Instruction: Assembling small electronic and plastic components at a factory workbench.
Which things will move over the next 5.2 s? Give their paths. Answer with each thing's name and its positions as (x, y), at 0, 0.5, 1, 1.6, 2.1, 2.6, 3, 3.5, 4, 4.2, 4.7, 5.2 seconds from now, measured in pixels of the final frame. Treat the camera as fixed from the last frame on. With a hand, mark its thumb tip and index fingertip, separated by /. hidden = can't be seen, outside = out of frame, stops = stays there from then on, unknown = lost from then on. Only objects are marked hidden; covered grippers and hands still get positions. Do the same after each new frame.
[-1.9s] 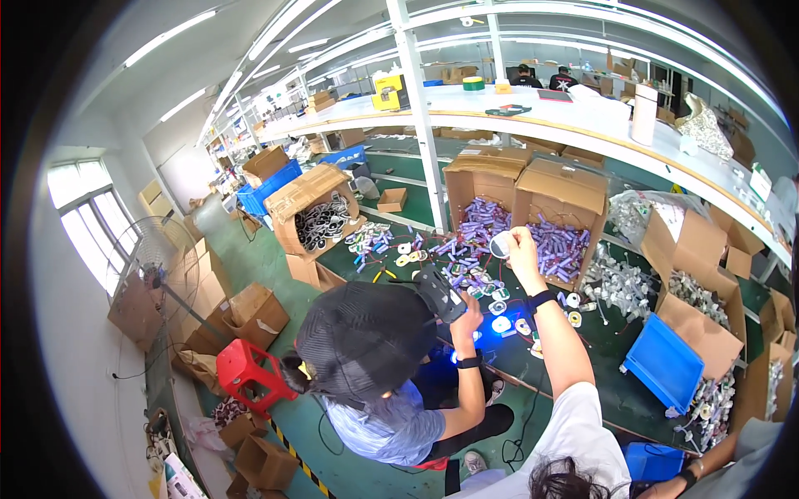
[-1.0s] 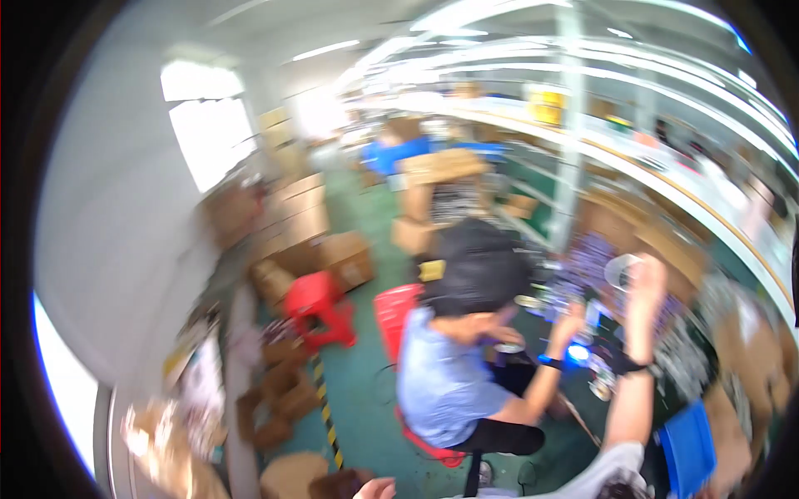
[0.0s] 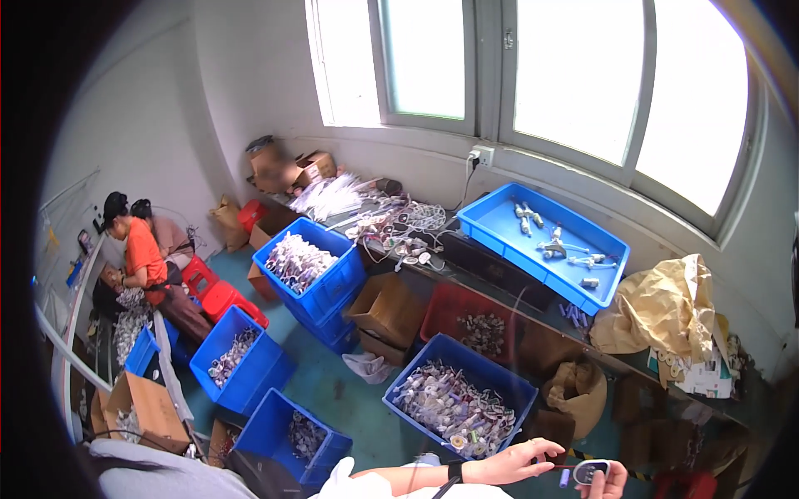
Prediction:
black-faced lamp module with dangling purple battery and LED: (591, 473) (466, 393) (340, 312) (276, 268) (290, 252) (313, 237) (322, 230) (322, 225) (316, 228) stops
tangle of white charging cables: (424, 216) (424, 216) (424, 216) (424, 216) (424, 216) (424, 216) (432, 218) (432, 219) (437, 227) stops
left hand: (550, 466)/(562, 449) (473, 409)/(469, 373) (346, 321)/(346, 295) (279, 273)/(278, 262) (294, 256)/(291, 247) (318, 240)/(312, 233) (327, 235)/(321, 227) (328, 227)/(319, 222) (322, 231)/(315, 223) stops
right hand: (600, 472)/(607, 464) (475, 398)/(480, 385) (363, 309)/(363, 308) (365, 269)/(367, 270) (415, 246)/(419, 245) (424, 241)/(427, 241) (428, 239)/(431, 240) (425, 238)/(427, 236) (433, 255)/(437, 252) (433, 269)/(443, 261) (424, 259)/(427, 258) (425, 223)/(429, 221)

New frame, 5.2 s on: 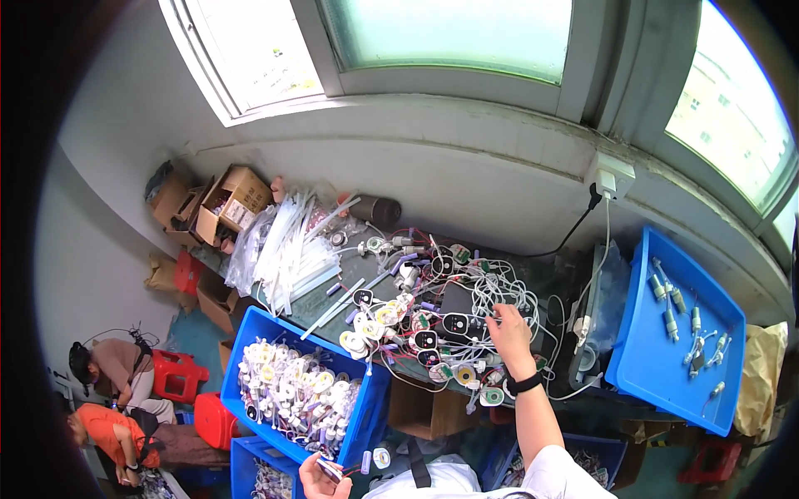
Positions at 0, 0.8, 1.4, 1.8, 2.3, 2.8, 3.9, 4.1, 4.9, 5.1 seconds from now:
black-faced lamp module with dangling purple battery and LED: (330, 468) (324, 467) (324, 468) (323, 473) (325, 476) (325, 481) (331, 485) (332, 485) (338, 480) (338, 479)
right hand: (490, 320)/(496, 311) (497, 316)/(498, 317) (504, 328)/(506, 321) (499, 331)/(502, 327) (522, 328)/(527, 321) (527, 326)/(530, 325) (539, 361)/(540, 350) (535, 364)/(536, 353) (526, 367)/(525, 366) (513, 377)/(520, 375)

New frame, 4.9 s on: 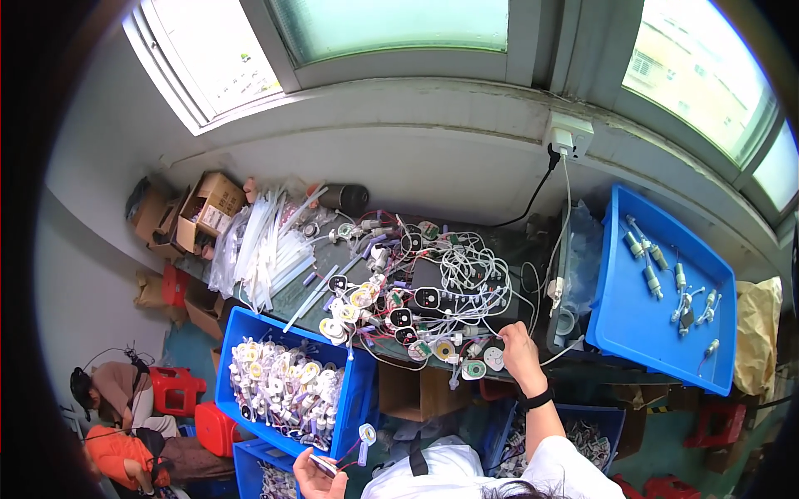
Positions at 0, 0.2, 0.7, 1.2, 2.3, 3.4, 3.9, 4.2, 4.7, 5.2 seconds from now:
black-faced lamp module with dangling purple battery and LED: (323, 464) (323, 463) (327, 461) (330, 459) (291, 447) (295, 443) (300, 439) stops
oval lamp module with green circuit board back: hidden hidden hidden hidden hidden (440, 250) (423, 277) (423, 280) (416, 283) (416, 283)
left hand: (343, 473)/(311, 449) (343, 472)/(311, 448) (346, 471)/(314, 447) (351, 467)/(316, 443) (307, 456)/(280, 436) (312, 451)/(286, 430) (317, 450)/(290, 428) stops
right hand: (506, 337)/(505, 335) (493, 347)/(500, 345) (451, 383)/(460, 355) (477, 369)/(483, 360) (460, 256)/(466, 251) (465, 244)/(470, 249) (448, 282)/(450, 282) (447, 298)/(449, 295) (471, 247)/(473, 245) (460, 247)/(476, 256)

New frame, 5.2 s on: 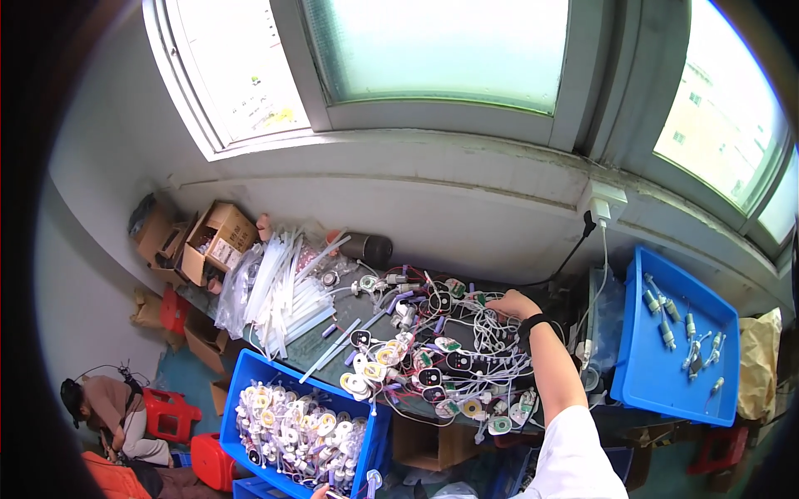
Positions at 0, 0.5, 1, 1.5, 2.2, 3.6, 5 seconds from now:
black-faced lamp module with dangling purple battery and LED: (336, 495) (341, 493) (345, 489) (346, 491) (349, 493) outside outside
black-faced oval lamp module with white cable: (458, 361) (458, 361) (458, 361) (458, 361) (458, 361) (458, 361) (468, 315)
left hand: outside/(327, 488) outside/(332, 484) outside/(337, 481) outside/(339, 482) outside/(340, 485) outside/(335, 492) outside
right hand: (488, 306)/(502, 314) (497, 300)/(496, 301) (504, 296)/(502, 296) (512, 317)/(520, 317) (525, 283)/(528, 289) (493, 352)/(495, 351) (468, 322)/(473, 301)

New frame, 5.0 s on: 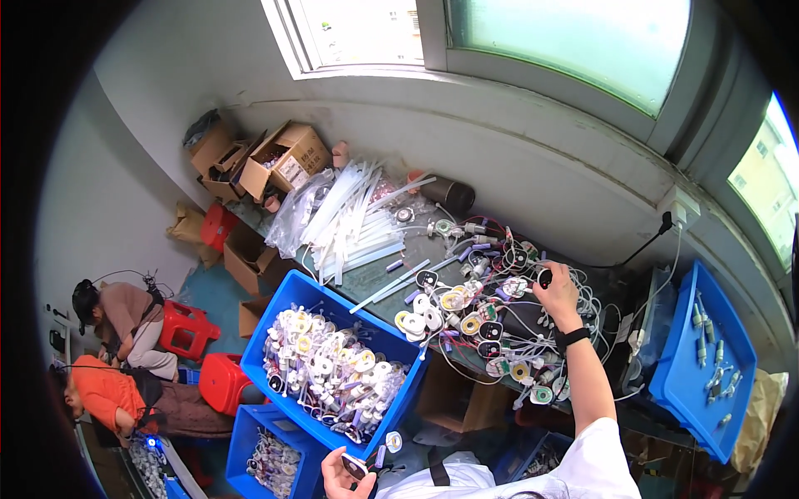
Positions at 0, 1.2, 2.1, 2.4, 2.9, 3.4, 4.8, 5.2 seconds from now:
black-faced lamp module with dangling purple battery and LED: (355, 467) (354, 474) (361, 472) (363, 473) (368, 473) (369, 475) (372, 463) (376, 465)
black-faced oval lamp module with white cable: (544, 277) (532, 302) (532, 302) (532, 298) (533, 293) hidden hidden hidden
left hand: (374, 475)/(344, 449) (373, 483)/(341, 457) (381, 481)/(349, 455) (383, 481)/(352, 456) (389, 481)/(358, 455) (389, 483)/(358, 457) (391, 471)/(364, 445) (396, 473)/(369, 446)
right hand: (538, 285)/(548, 266) (498, 301)/(501, 303) (526, 270)/(529, 266) (524, 316)/(526, 312) (543, 309)/(535, 300) (523, 297)/(524, 296) (525, 308)/(528, 307) (519, 335)/(522, 336)

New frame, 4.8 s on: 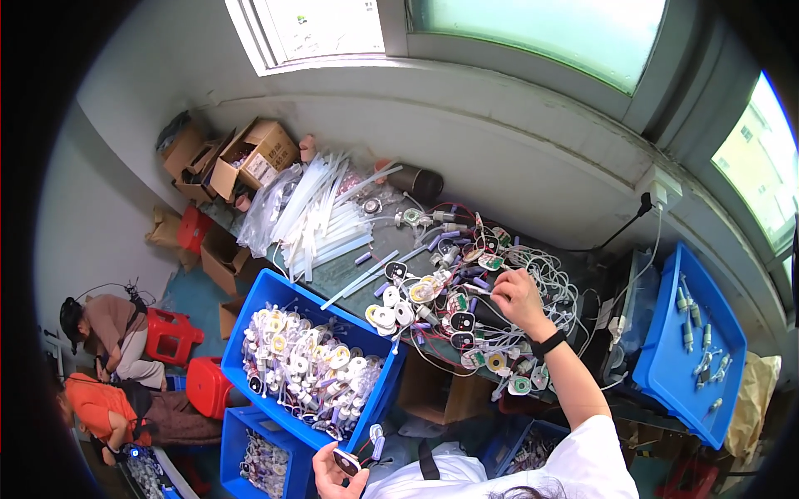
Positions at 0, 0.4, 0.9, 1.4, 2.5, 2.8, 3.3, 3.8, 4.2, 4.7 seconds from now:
black-faced lamp module with dangling purple battery and LED: (346, 463) (350, 464) (353, 464) (364, 463) (379, 462) (377, 462) (379, 462) (388, 459) (392, 442) hidden
left hand: (365, 470)/(337, 445) (370, 472)/(341, 446) (372, 473)/(344, 448) (382, 472)/(354, 446) (398, 472)/(370, 441) (397, 472)/(369, 442) (399, 472)/(370, 442) (407, 472)/(379, 442) (411, 459)/(385, 434) (412, 446)/(388, 421)
right hand: (496, 297)/(500, 296) (492, 325)/(495, 326) (535, 305)/(533, 300) (528, 360)/(534, 340) (537, 358)/(539, 353) (529, 362)/(533, 352) (529, 361)/(531, 353) (534, 311)/(540, 302) (510, 293)/(515, 288) (513, 301)/(516, 297)

